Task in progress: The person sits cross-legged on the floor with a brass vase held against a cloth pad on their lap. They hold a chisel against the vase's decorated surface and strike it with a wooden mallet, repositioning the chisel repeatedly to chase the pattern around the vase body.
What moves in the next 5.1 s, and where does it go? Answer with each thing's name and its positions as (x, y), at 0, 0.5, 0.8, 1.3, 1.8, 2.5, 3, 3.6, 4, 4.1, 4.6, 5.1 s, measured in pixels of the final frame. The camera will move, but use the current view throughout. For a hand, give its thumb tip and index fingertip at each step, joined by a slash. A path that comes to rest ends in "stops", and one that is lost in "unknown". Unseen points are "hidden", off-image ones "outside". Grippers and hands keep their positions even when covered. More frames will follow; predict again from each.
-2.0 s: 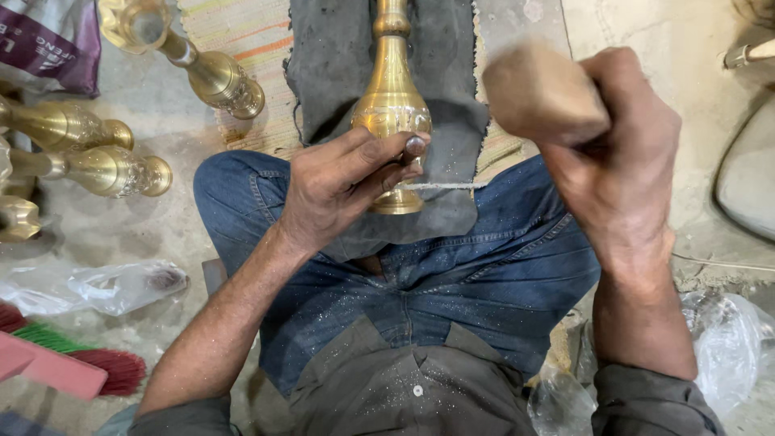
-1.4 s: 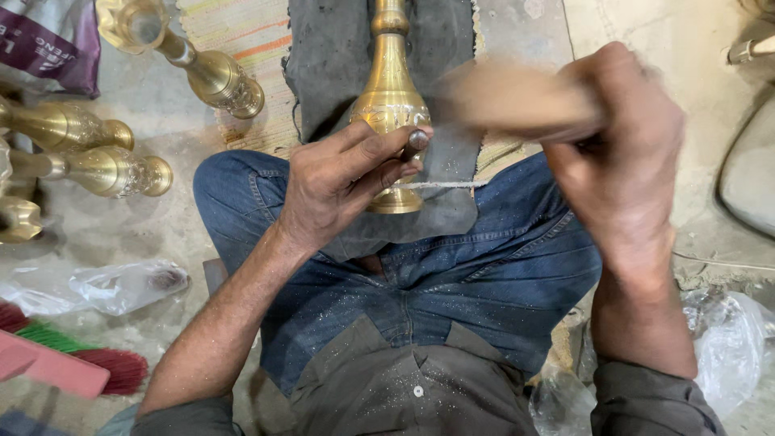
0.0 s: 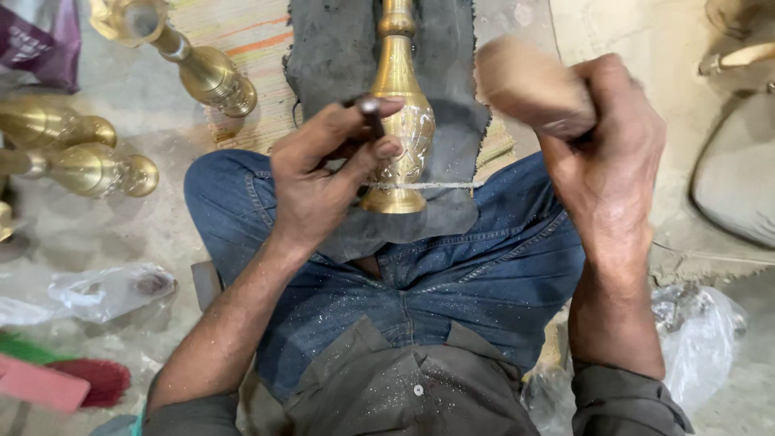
wooden mallet: (542, 91) (509, 116) (623, 79) (514, 112) (521, 110) (600, 87) (521, 112) (586, 108) (612, 98) (527, 119) (583, 99) (496, 134)
dark metal chisel: (373, 121) (409, 147) (412, 143) (409, 148) (413, 144) (422, 136) (417, 143) (429, 138) (429, 140) (422, 142) (418, 143) hidden
left hand: (397, 156)/(396, 121) (413, 169)/(406, 138) (414, 172)/(412, 136) (416, 170)/(413, 133) (416, 169)/(420, 125) (415, 168)/(422, 123) (416, 167)/(423, 124) (412, 167)/(424, 126) (413, 165)/(426, 128) (412, 167)/(429, 128) (399, 166)/(420, 127) (384, 169)/(403, 135)
right hand: (545, 117)/(568, 90) (545, 138)/(545, 105) (528, 123)/(548, 105) (554, 123)/(562, 91) (529, 109)/(567, 91) (553, 135)/(565, 114) (554, 116)/(577, 100) (551, 120)/(575, 108) (532, 121)/(566, 84) (533, 115)/(572, 84) (552, 137)/(563, 111) (531, 123)/(541, 95)

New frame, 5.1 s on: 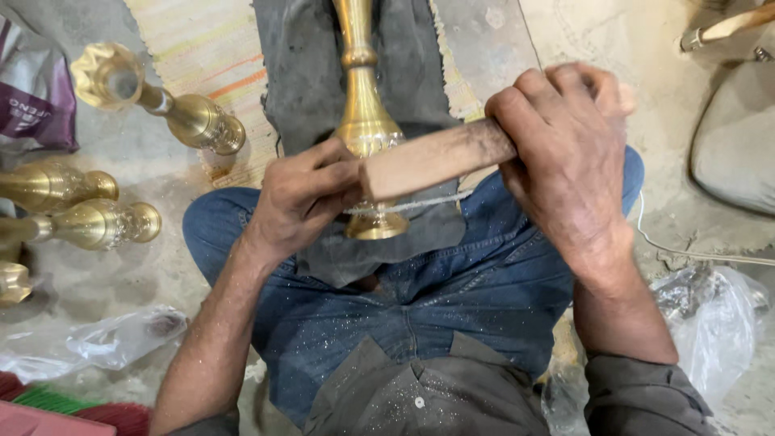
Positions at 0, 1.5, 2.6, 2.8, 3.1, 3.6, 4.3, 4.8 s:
wooden mallet: (466, 150) (412, 128) (436, 73) (431, 78) (458, 45) (461, 55) (465, 54) (469, 35)
dark metal chisel: hidden (296, 91) (370, 131) (371, 129) (375, 123) (374, 120) stops
left hand: (365, 194)/(378, 162) (294, 86)/(295, 65) (382, 158)/(364, 119) (383, 153)/(370, 124) (387, 154)/(373, 116) (385, 151)/(370, 105) (387, 147)/(370, 103) (385, 144)/(372, 100)
right hand: (499, 135)/(502, 110) (396, 177)/(417, 137) (466, 95)/(455, 44) (464, 84)/(461, 50) (491, 61)/(506, 23) (496, 65)/(506, 31) (516, 69)/(519, 30) (491, 72)/(513, 48)

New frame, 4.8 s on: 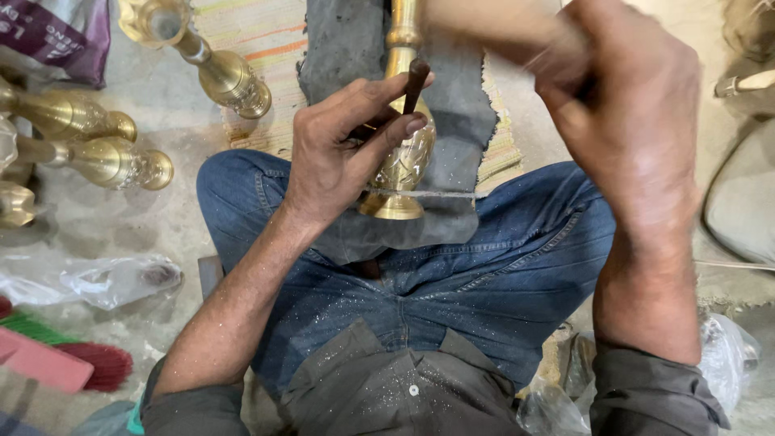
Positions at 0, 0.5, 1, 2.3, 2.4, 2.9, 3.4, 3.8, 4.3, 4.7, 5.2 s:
wooden mallet: (521, 30) (515, 29) (504, 43) (552, 25) (627, 24) (572, 37) (591, 35) (564, 43) (575, 45) (535, 41) (497, 41)
dark metal chisel: (413, 94) (413, 93) (413, 92) (411, 89) (412, 89) (416, 85) (418, 84) (418, 86) (418, 85) (400, 76) (413, 85)
right hand: (534, 72)/(562, 50) (566, 63)/(582, 39) (535, 64)/(582, 88) (578, 39)/(595, 15) (573, 24)/(590, 17) (548, 65)/(559, 72) (538, 60)/(553, 61) (525, 65)/(560, 83) (524, 76)/(553, 71) (547, 80)/(559, 44) (547, 55)/(556, 55)

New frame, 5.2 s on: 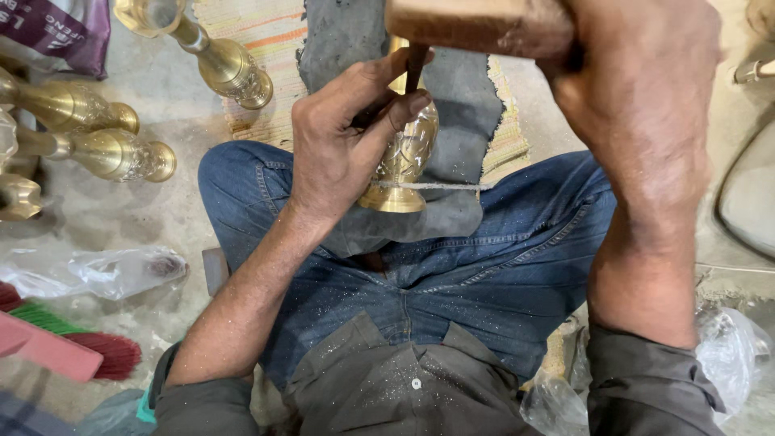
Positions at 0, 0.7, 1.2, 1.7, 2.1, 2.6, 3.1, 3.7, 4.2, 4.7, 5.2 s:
wooden mallet: (503, 24) (501, 22) (581, 31) (501, 21) (495, 21) (454, 62) (434, 105) (491, 52) (619, 31) (518, 68) (626, 36)
dark metal chisel: (414, 73) (419, 70) (421, 69) (413, 69) (415, 70) (340, 36) (339, 22) (423, 89) (435, 89) (427, 95) (435, 86)
engraved brass vase: (403, 97) (403, 97) (403, 97) (403, 97) (403, 97) (402, 77) (398, 73) (402, 91) stops
left hand: (424, 105)/(415, 55) (425, 106)/(416, 59) (426, 104)/(415, 53) (422, 103)/(411, 54) (422, 106)/(414, 55) (363, 49)/(351, 13) (364, 32)/outside (424, 126)/(430, 79) (430, 128)/(436, 75) (425, 119)/(432, 67) (432, 122)/(433, 69)
right hand: (556, 39)/(566, 38) (537, 46)/(573, 58) (545, 48)/(567, 56) (542, 19)/(572, 47) (533, 41)/(553, 34) (443, 110)/(465, 65) (416, 153)/(447, 113) (512, 82)/(531, 35) (545, 64)/(575, 40) (552, 80)/(581, 58) (549, 77)/(577, 57)

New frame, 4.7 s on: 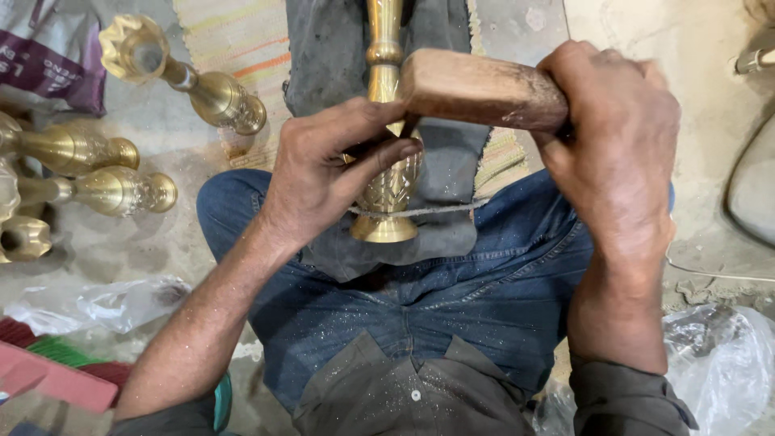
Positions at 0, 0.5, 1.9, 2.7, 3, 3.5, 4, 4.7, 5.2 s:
wooden mallet: (499, 93) (605, 59) (495, 71) (589, 59) (495, 74) (638, 48) (597, 54) (492, 67) (504, 58)
dark metal chisel: (408, 127) (415, 119) (418, 113) (422, 113) (417, 116) (418, 111) (423, 109) stops
right hand: (535, 103)/(560, 83) (531, 100)/(557, 82) (531, 92)/(559, 90) (525, 92)/(555, 86) (536, 99)/(554, 72) (555, 64)/(576, 65) (528, 84)/(559, 68) (530, 89)/(557, 83) (527, 87)/(549, 79)

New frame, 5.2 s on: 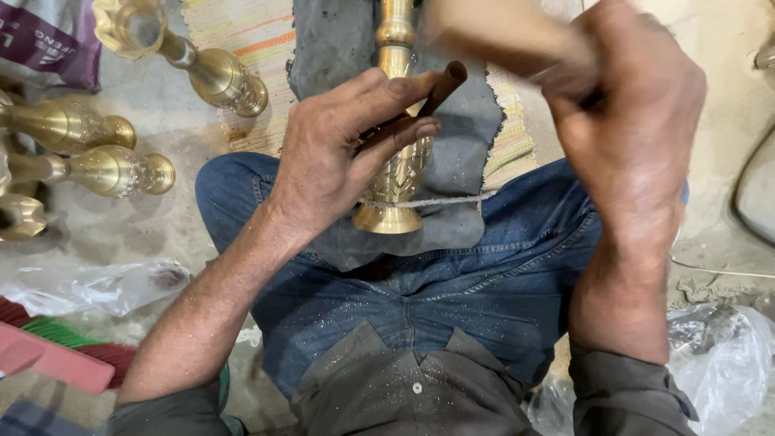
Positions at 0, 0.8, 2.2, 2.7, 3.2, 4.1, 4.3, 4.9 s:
wooden mallet: (523, 42) (527, 42) (618, 47) (513, 57) (542, 47) (506, 30) (506, 39) (599, 30)
dark metal chisel: (438, 93) (435, 96) (442, 90) (437, 99) (444, 94) (418, 86) (420, 89) (428, 81)
left hand: (431, 137)/(435, 81) (432, 135)/(429, 80) (433, 132)/(436, 78) (432, 133)/(435, 86) (429, 136)/(434, 87) (425, 125)/(415, 76) (425, 125)/(416, 75) (427, 125)/(425, 72)
right hand: (546, 75)/(570, 66) (557, 79)/(577, 40) (541, 76)/(567, 74) (556, 89)/(575, 73) (538, 85)/(568, 68) (553, 50)/(561, 20) (561, 60)/(569, 34) (542, 64)/(580, 71)

